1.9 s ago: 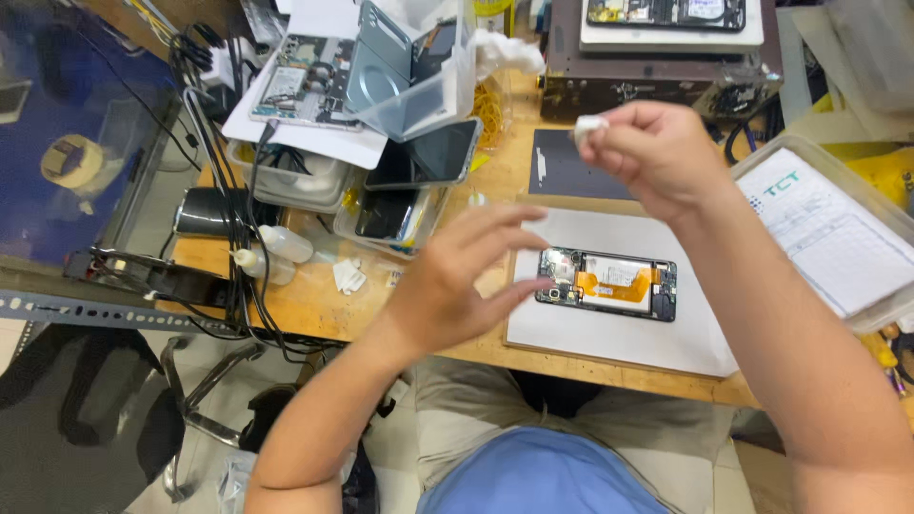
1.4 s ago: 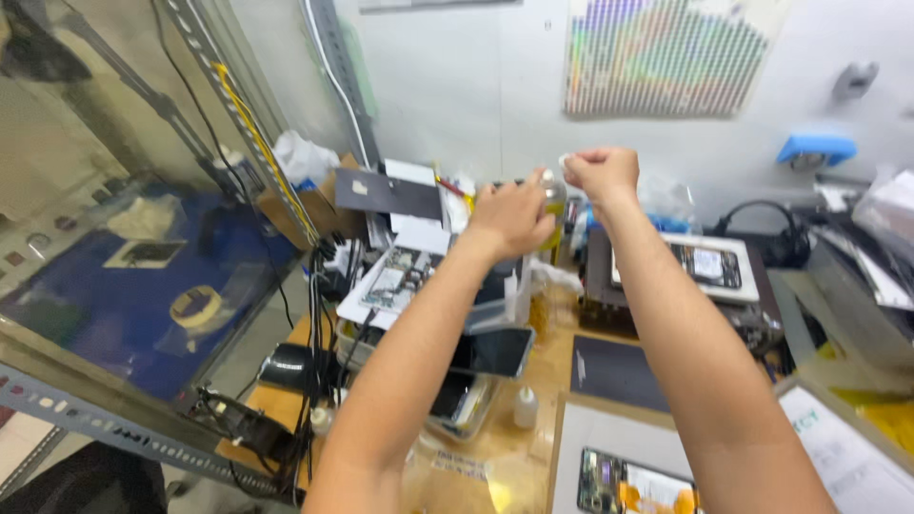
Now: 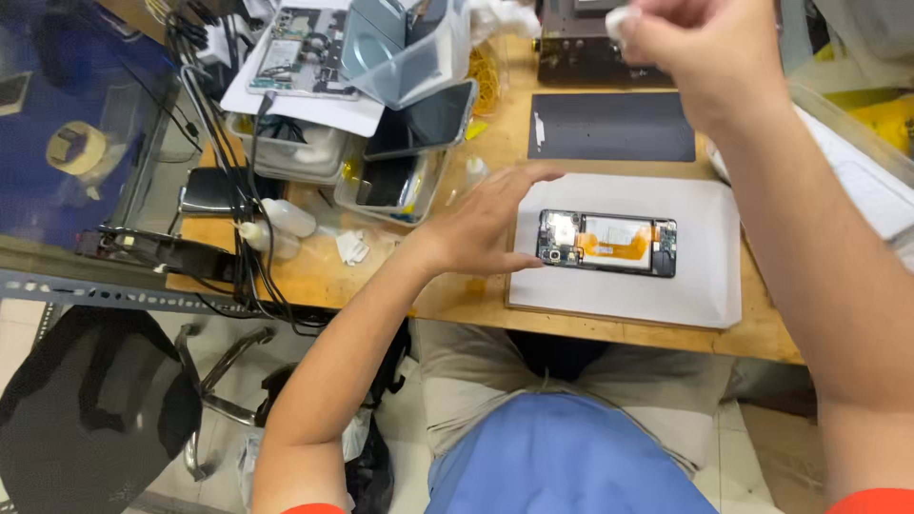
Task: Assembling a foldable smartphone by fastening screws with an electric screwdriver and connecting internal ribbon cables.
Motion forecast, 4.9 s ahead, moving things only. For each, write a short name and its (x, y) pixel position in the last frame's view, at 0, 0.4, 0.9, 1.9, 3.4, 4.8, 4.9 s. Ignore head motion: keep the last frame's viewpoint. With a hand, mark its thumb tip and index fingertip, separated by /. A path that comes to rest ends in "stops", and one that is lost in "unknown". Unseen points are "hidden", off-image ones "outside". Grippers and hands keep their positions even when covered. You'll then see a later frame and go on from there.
small white wipe: hidden (632, 250) (630, 246) (619, 246) (666, 266) (672, 261) (683, 264)
opened phone with orange ribbon cable: (607, 243) (608, 230) (615, 211) (614, 215) (630, 217) (636, 220) (640, 222)
left hand: (544, 260)/(563, 169) (564, 271)/(559, 183) (603, 276)/(567, 206) (604, 277)/(569, 209) (623, 287)/(621, 227) (625, 288)/(615, 226) (634, 279)/(602, 214)

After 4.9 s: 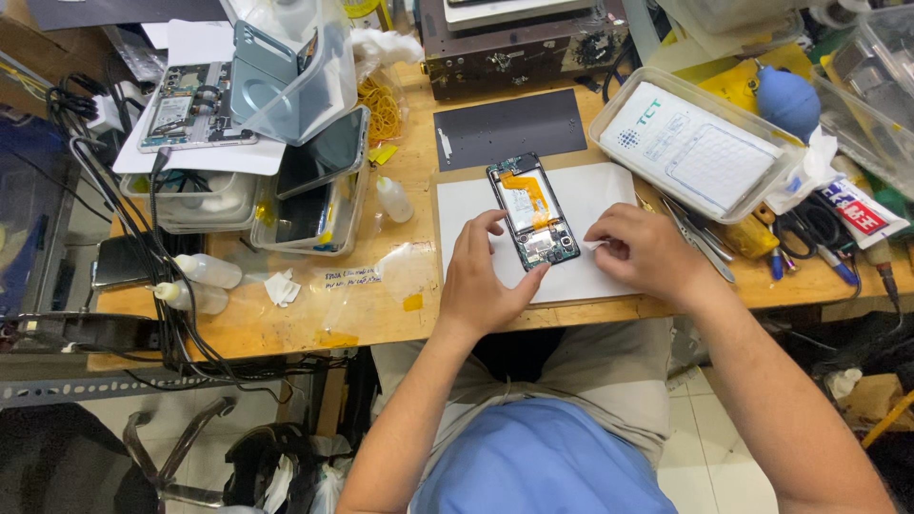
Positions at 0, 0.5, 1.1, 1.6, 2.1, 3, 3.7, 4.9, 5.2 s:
small white wipe: (593, 244) (619, 222) (579, 242) (584, 249) (574, 221) (514, 223) (275, 282) (300, 295) (300, 295)
opened phone with orange ribbon cable: (533, 211) (550, 223) (519, 243) (519, 245) (520, 244) (530, 248) stops
left hand: (547, 265)/(505, 212) (524, 271)/(529, 183) (490, 270)/(482, 175) (488, 271)/(480, 176) (488, 271)/(480, 177) (514, 230)/(506, 215) (291, 300)/(279, 287) (632, 161)/(624, 121) (630, 161)/(615, 119)
right hand: (599, 242)/(591, 237) (624, 218)/(625, 208) (593, 242)/(582, 234) (598, 248)/(587, 241) (589, 221)/(581, 214) (520, 228)/(521, 215) (696, 183)/(704, 159) (720, 175)/(758, 165) (688, 188)/(751, 155)

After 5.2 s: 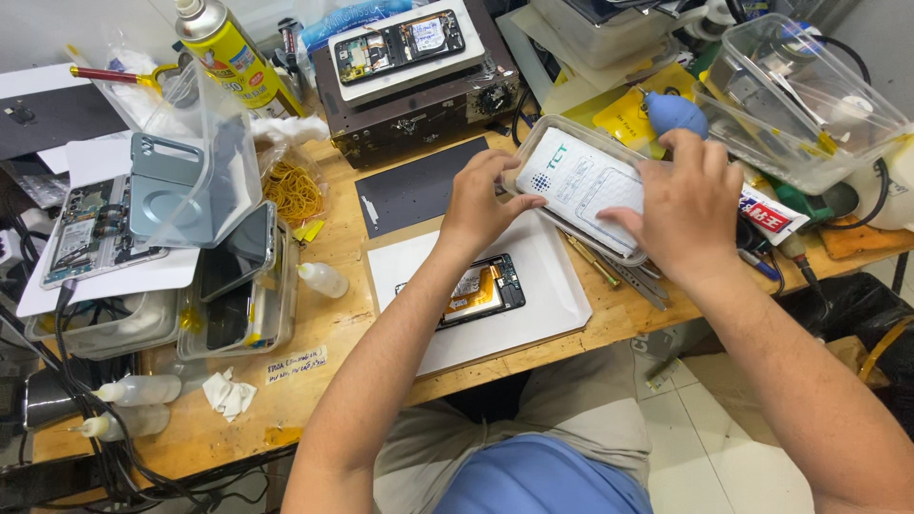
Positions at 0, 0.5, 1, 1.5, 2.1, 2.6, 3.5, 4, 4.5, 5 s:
white TCT padded envelope: (586, 186) (578, 189) (676, 116) (695, 147) (754, 117) (670, 139) (782, 67) (678, 109) (687, 123) (687, 123)
copper-backed screen in bubble wrap: hidden hidden (599, 202) (617, 215) (612, 187) (571, 187) (741, 107) (645, 146) stops
clear plastic parts tub: (593, 191) (587, 197) (607, 196) (614, 203) (614, 203) (614, 203) (614, 203) (604, 201) (605, 209) (599, 207)
dark phone back cover: hidden hidden hidden hidden (647, 216) (647, 216) (647, 216) (647, 216) (638, 209) (613, 214)
left hand: (543, 201)/(521, 162) (546, 206)/(518, 165) (545, 171)/(553, 149) (603, 171)/(605, 172) (562, 152)/(596, 127) (555, 179)/(566, 189) (535, 131)/(535, 126) (550, 210)/(580, 153) (559, 226)/(583, 170) (562, 210)/(556, 179)
right hand: (600, 217)/(649, 179) (610, 181)/(636, 190) (742, 106)/(759, 117) (726, 144)/(729, 140) (774, 152)/(782, 122) (704, 158)/(697, 141) (782, 129)/(786, 87) (682, 145)/(706, 111) (652, 204)/(661, 168) (633, 195)/(643, 190)

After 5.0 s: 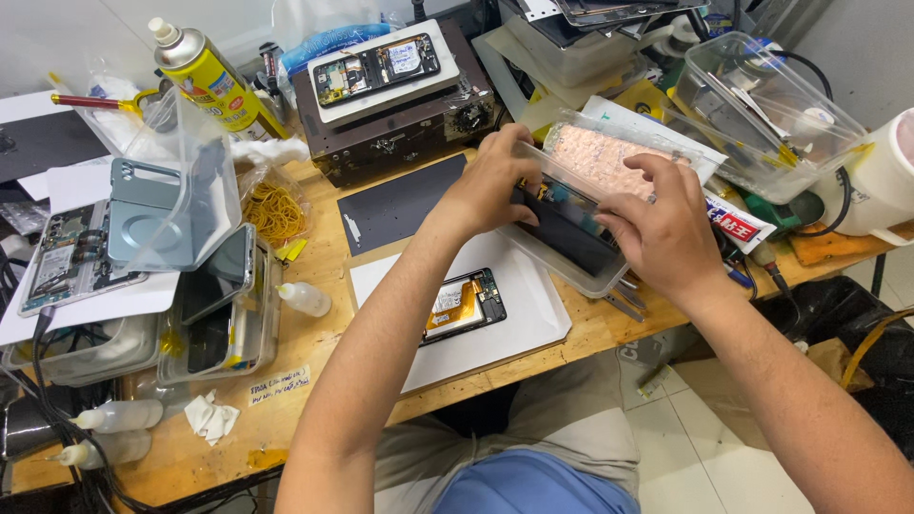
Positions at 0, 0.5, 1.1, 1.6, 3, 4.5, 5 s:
opened phone with orange ribbon cable: (457, 307) (457, 307) (457, 307) (457, 307) (440, 313) (434, 318) (434, 318)
clear plastic parts tub: (568, 221) (529, 211) stops
dark phone back cover: (563, 233) (526, 228) (407, 275) (363, 275) (398, 261) stops
black phone midframe: hidden (558, 216) (558, 216) (558, 216) (544, 220) (476, 237) (426, 291)
left hand: (536, 224)/(528, 194) (516, 211)/(507, 194) (404, 286)/(404, 292) (370, 298)/(372, 301) (408, 360)/(372, 317) (400, 254)/(411, 230) (356, 315)/(357, 293)
right hand: (602, 209)/(611, 203) (588, 192)/(599, 193) (492, 285)/(483, 281) (466, 286)/(464, 270) (601, 213)/(595, 213) (527, 203)/(541, 208) (492, 247)/(488, 212)

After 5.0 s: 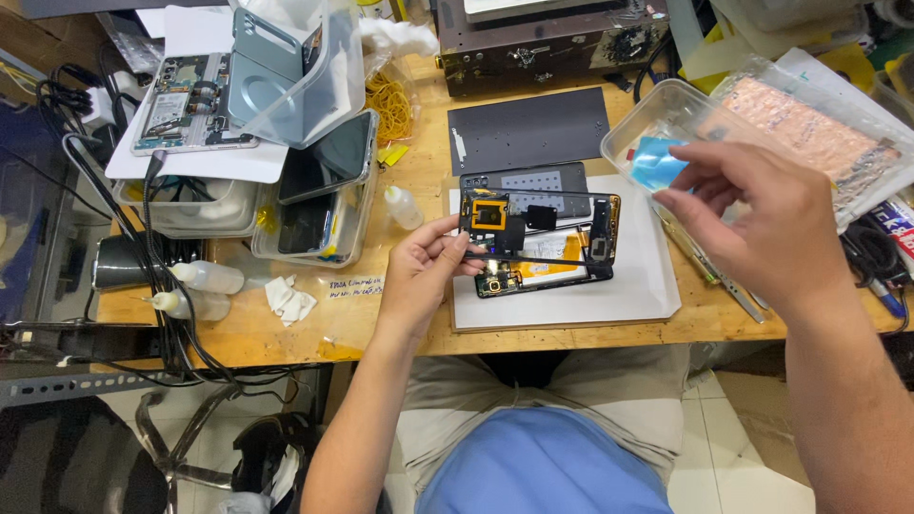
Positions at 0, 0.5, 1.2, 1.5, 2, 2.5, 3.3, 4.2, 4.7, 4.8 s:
black phone midframe: (540, 231) (520, 237) (535, 239) (540, 244) (559, 201) (595, 175) (581, 179) (588, 159) (705, 143) (694, 148)
left hand: (464, 238)/(464, 216) (449, 250)/(450, 230) (462, 251)/(461, 233) (467, 253)/(467, 232) (502, 314)/(478, 235) (485, 298)/(467, 253) (543, 215)/(543, 197) (608, 194)/(611, 201) (579, 195)/(578, 198) (567, 187)/(570, 192)
right hand: (654, 199)/(665, 157) (576, 286)/(601, 191) (588, 281)/(611, 203) (589, 283)/(602, 207) (616, 269)/(596, 226) (678, 219)/(587, 229) (675, 206)/(569, 236) (658, 208)/(586, 215) (785, 217)/(676, 205) (775, 213)/(661, 208)

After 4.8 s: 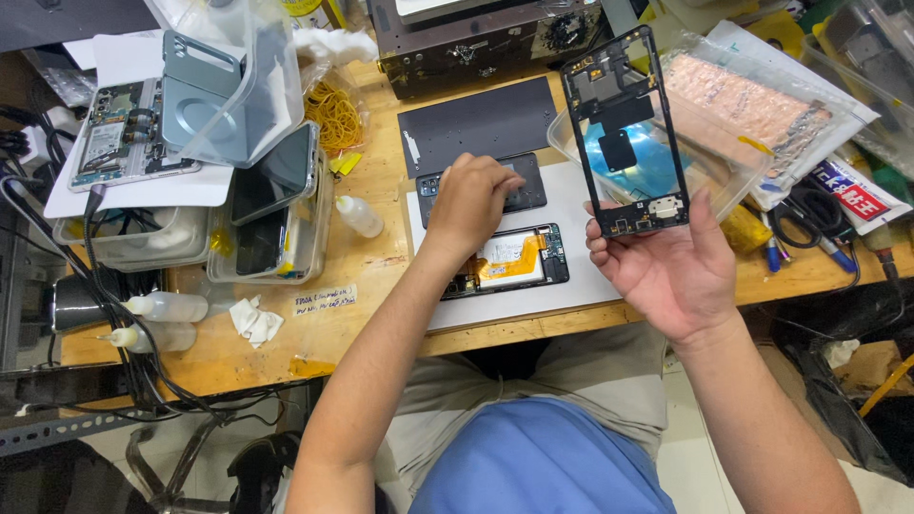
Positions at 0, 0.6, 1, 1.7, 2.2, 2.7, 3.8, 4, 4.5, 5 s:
black phone midframe: (626, 134) (530, 164) (497, 170) (513, 186) (520, 192) (567, 186) outside outside outside outside
yellow-handled brush: hidden hidden hidden hidden (771, 182) outside outside outside outside outside
left hand: (518, 182)/(522, 187) (462, 158)/(432, 137) (519, 181)/(540, 133) (531, 178)/(544, 143) (540, 186)/(555, 148) (588, 183)/(606, 142) outside outside outside outside
right hand: (704, 191)/(603, 195) (624, 189)/(524, 230) (602, 219)/(521, 257) (749, 196)/(746, 192) (834, 198)/(827, 188) outside outside outside outside outside

